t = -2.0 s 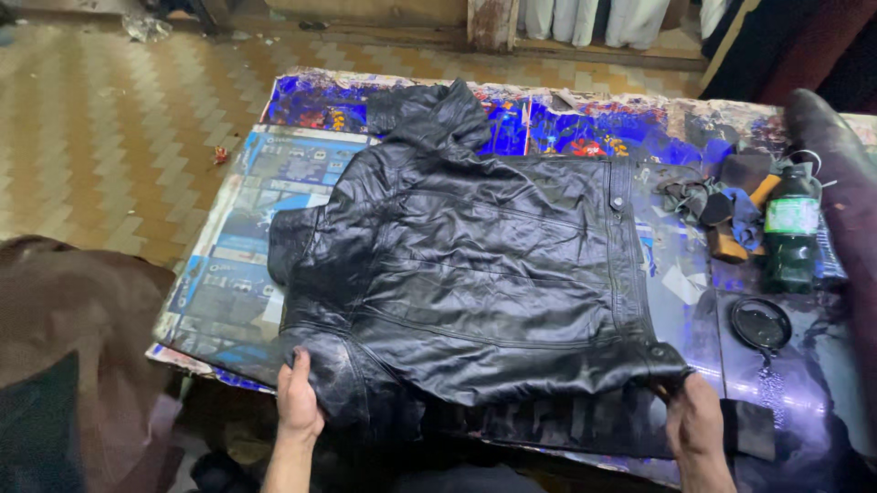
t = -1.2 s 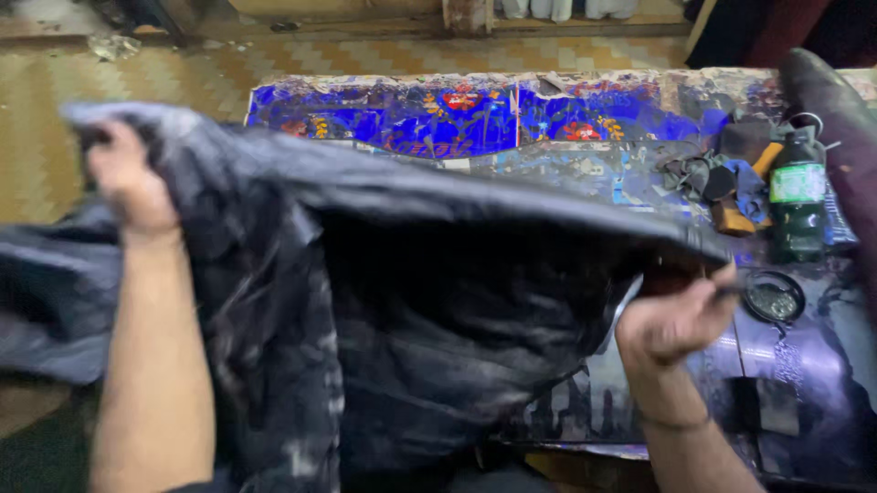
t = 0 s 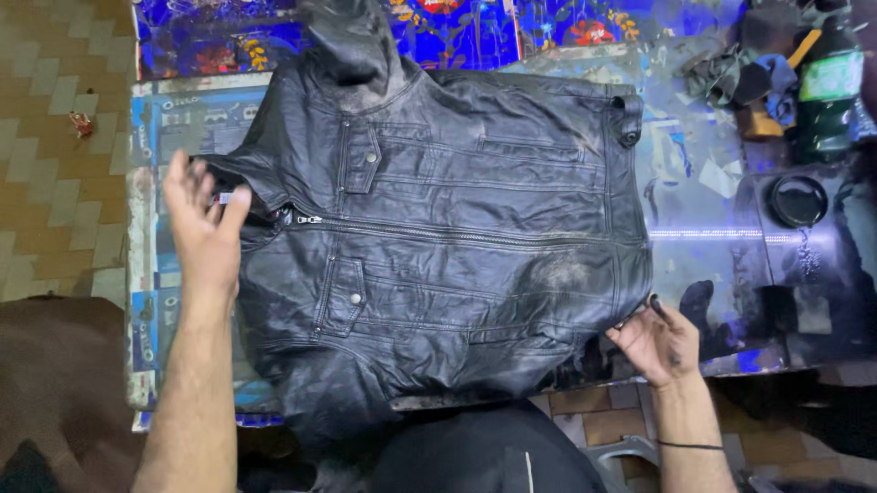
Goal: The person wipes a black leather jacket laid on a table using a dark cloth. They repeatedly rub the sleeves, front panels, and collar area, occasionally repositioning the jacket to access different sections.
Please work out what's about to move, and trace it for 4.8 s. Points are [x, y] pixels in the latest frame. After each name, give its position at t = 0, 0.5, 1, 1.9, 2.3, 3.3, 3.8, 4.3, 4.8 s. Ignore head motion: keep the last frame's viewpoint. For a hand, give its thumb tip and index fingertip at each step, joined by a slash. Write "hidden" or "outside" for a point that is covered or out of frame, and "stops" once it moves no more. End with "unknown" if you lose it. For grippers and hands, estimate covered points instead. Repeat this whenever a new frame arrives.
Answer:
black leather jacket: [445, 236] [429, 243] [431, 251] [438, 261] [426, 273] [466, 275] [501, 260] [485, 254] [475, 263]
left hand: [239, 196]/[177, 155] [229, 326]/[224, 319] [227, 296]/[216, 295] [271, 300]/[259, 290] [312, 272]/[296, 277] [432, 137]/[434, 130] [453, 129]/[444, 118] [438, 123]/[428, 107] [456, 155]/[452, 123]
right hand: [655, 300]/[627, 285] [628, 344]/[613, 336] [619, 352]/[610, 354] [638, 346]/[669, 334] [616, 295]/[631, 282] [630, 155]/[649, 138] [621, 125]/[643, 118] [606, 115]/[628, 116] [619, 120]/[637, 114]

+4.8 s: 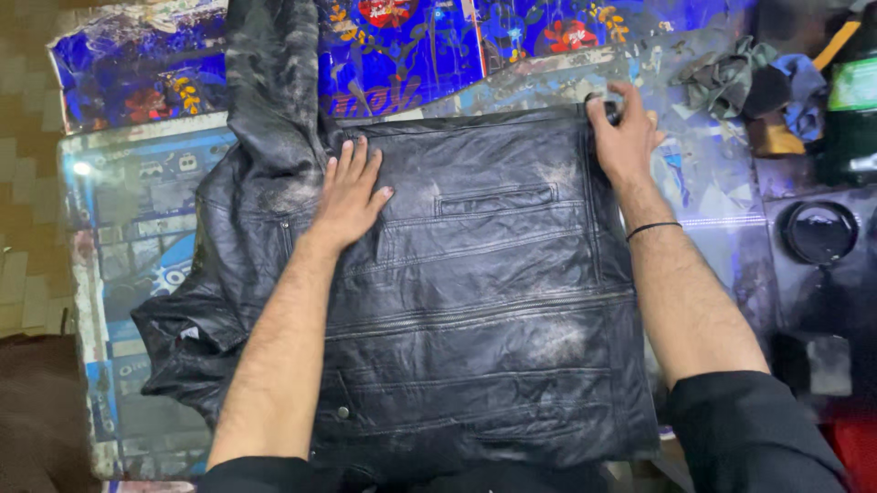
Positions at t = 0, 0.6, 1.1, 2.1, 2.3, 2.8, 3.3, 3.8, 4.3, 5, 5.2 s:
black leather jacket: [432, 318] [394, 345] [397, 340] [410, 334] [410, 334] [410, 334] [408, 317] [391, 311] [383, 301] [391, 298] [391, 302]
dark sponge-like wiping pad: [814, 364] [814, 364] [814, 364] [806, 362] [846, 324] [821, 369] [814, 357] [629, 197] [567, 179] [574, 124] [575, 107]
left hand: [389, 188]/[377, 146] [210, 457]/[188, 456] [195, 459]/[176, 458] [560, 276]/[553, 246] [570, 275]/[563, 249] [558, 236]/[551, 218] [567, 183]/[572, 163] [564, 127]/[568, 99] [546, 101]/[564, 107] [523, 87]/[562, 104] [523, 87]/[562, 104]
right hand: [593, 104]/[616, 90] [606, 370]/[626, 344] [634, 383]/[638, 368] [796, 369]/[813, 348] [824, 329]/[852, 308] [813, 370]/[827, 348] [787, 360]/[814, 342] [631, 218]/[638, 189] [587, 175]/[562, 174] [585, 137]/[569, 117] [583, 118]/[580, 94]

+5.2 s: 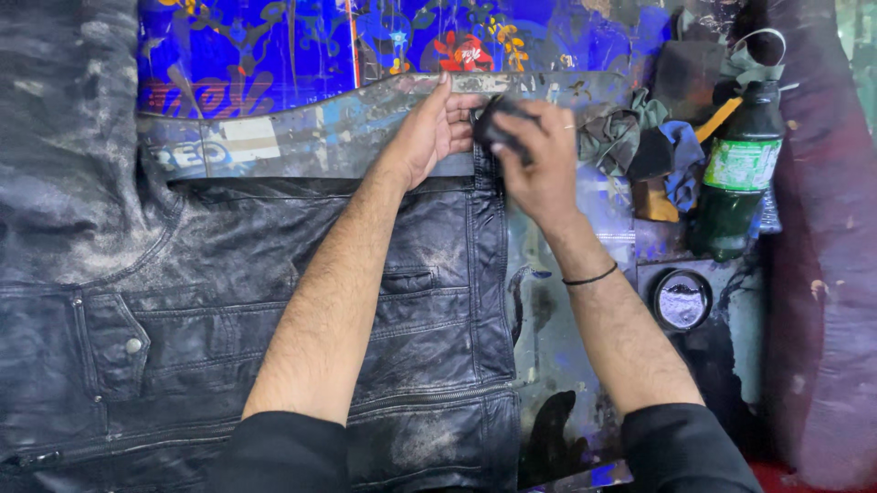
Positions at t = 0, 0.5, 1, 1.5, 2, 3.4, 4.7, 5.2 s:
black leather jacket: [233, 418] [231, 411] [227, 406] [214, 410] [208, 416] [193, 427] stops
dark sponge-like wiping pad: [502, 127] [542, 99] [505, 108] [499, 113] [496, 122] [475, 176] [497, 148] [533, 142]
left hand: [442, 76]/[486, 102] [478, 137]/[484, 89] [482, 140]/[459, 57] [479, 138]/[447, 54] [476, 141]/[465, 63] [461, 72]/[492, 104] [462, 76]/[495, 104] [473, 101]/[487, 104]
right hand: [509, 141]/[510, 114] [529, 118]/[542, 88] [510, 123]/[503, 94] [507, 127]/[502, 97] [506, 140]/[501, 113] [503, 179]/[471, 173] [501, 166]/[483, 144] [525, 168]/[524, 140]

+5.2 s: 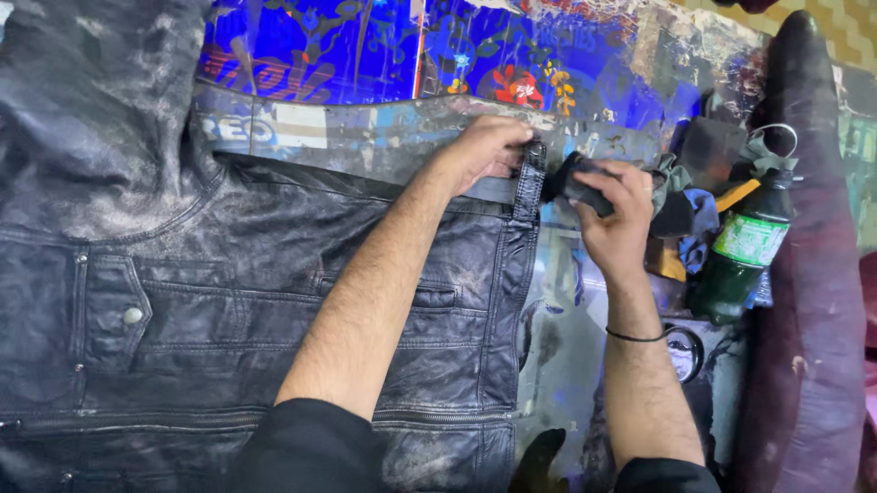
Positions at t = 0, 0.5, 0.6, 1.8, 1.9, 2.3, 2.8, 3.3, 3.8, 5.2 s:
black leather jacket: [226, 414] [241, 410] [242, 410] [234, 401] [235, 402] [312, 372] [408, 397] [289, 393] [225, 379] [254, 344]
dark sponge-like wiping pad: [585, 183] [565, 156] [558, 182] [588, 186] [617, 191] [597, 175] [547, 217] [596, 267] [580, 287] [551, 217]
left hand: [525, 133]/[535, 138] [526, 152]/[531, 119] [526, 153]/[532, 114] [552, 194]/[575, 132] [550, 194]/[570, 130] [518, 175]/[491, 96] [489, 215]/[447, 133] [522, 173]/[538, 162] [554, 177]/[573, 169] [551, 181]/[564, 168]
right hand: [571, 206]/[579, 180] [565, 183]/[559, 158] [561, 203]/[550, 179] [582, 199]/[597, 177] [592, 197]/[613, 177] [584, 194]/[609, 169] [538, 243]/[555, 209] [582, 278]/[606, 256] [570, 299]/[596, 278] [560, 227]/[576, 204]

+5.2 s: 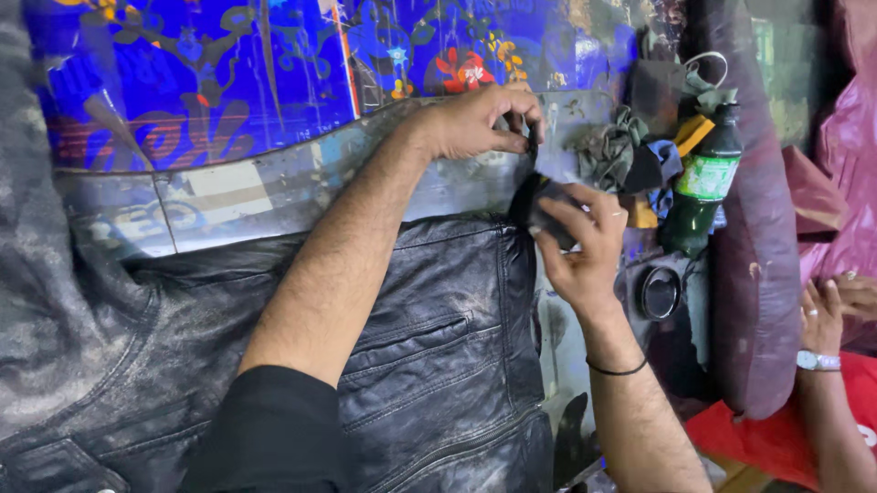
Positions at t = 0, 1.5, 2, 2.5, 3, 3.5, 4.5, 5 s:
black leather jacket: [260, 466] outside stops
dark sponge-like wiping pad: [544, 208] [670, 397] [688, 418] [607, 379] [530, 285] [552, 324] [545, 350] [556, 401]
left hand: [527, 156]/[539, 138] outside outside/[371, 476] [519, 347]/[521, 313] [509, 338]/[508, 299] [511, 343]/[508, 304] [518, 377]/[525, 352] [539, 443]/[534, 396]
right hand: [556, 216]/[572, 191] [669, 400]/[673, 386] [690, 429]/[691, 413] [612, 390]/[619, 366] [552, 280]/[537, 283] [582, 318]/[563, 322] [576, 347]/[556, 347] [588, 398]/[567, 400]

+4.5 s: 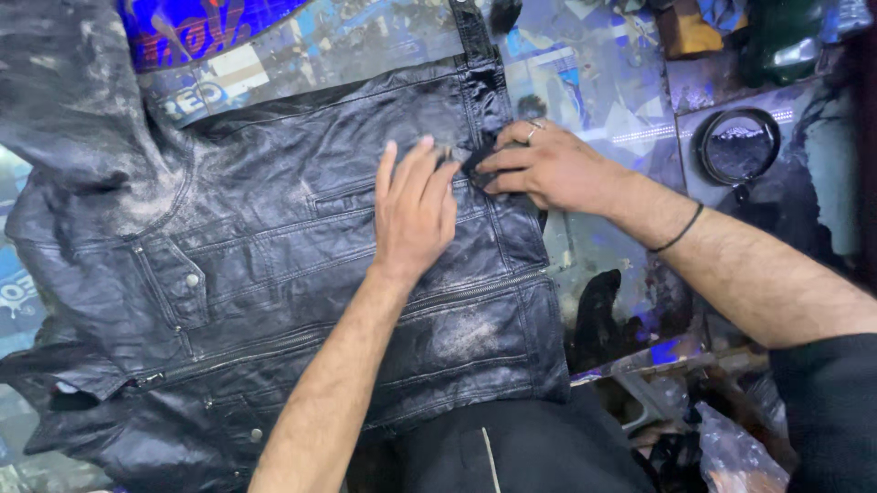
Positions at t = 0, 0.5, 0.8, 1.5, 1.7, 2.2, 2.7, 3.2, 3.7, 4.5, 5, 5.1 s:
dark sponge-like wiping pad: [486, 167] [509, 228] [508, 213] [507, 238] [521, 240] [524, 266] [494, 234] [506, 233] [469, 105] [460, 43] [477, 128] [475, 53]
left hand: [449, 190]/[449, 160] [481, 264]/[462, 207] [487, 277]/[461, 209] [489, 296]/[460, 214] [489, 300]/[458, 215] [488, 301]/[460, 215] [489, 301]/[459, 216] [489, 303]/[462, 216] [490, 299]/[456, 212] [477, 272]/[457, 210] stops
right hand: [530, 166]/[498, 162] [553, 229]/[520, 226] [540, 241]/[507, 233] [534, 269]/[508, 269] [539, 275]/[513, 276] [545, 271]/[522, 257] [520, 239]/[493, 236] [533, 243]/[507, 236] [492, 115]/[467, 116] [479, 78]/[455, 77] [514, 149]/[479, 148] [499, 91]/[466, 87]

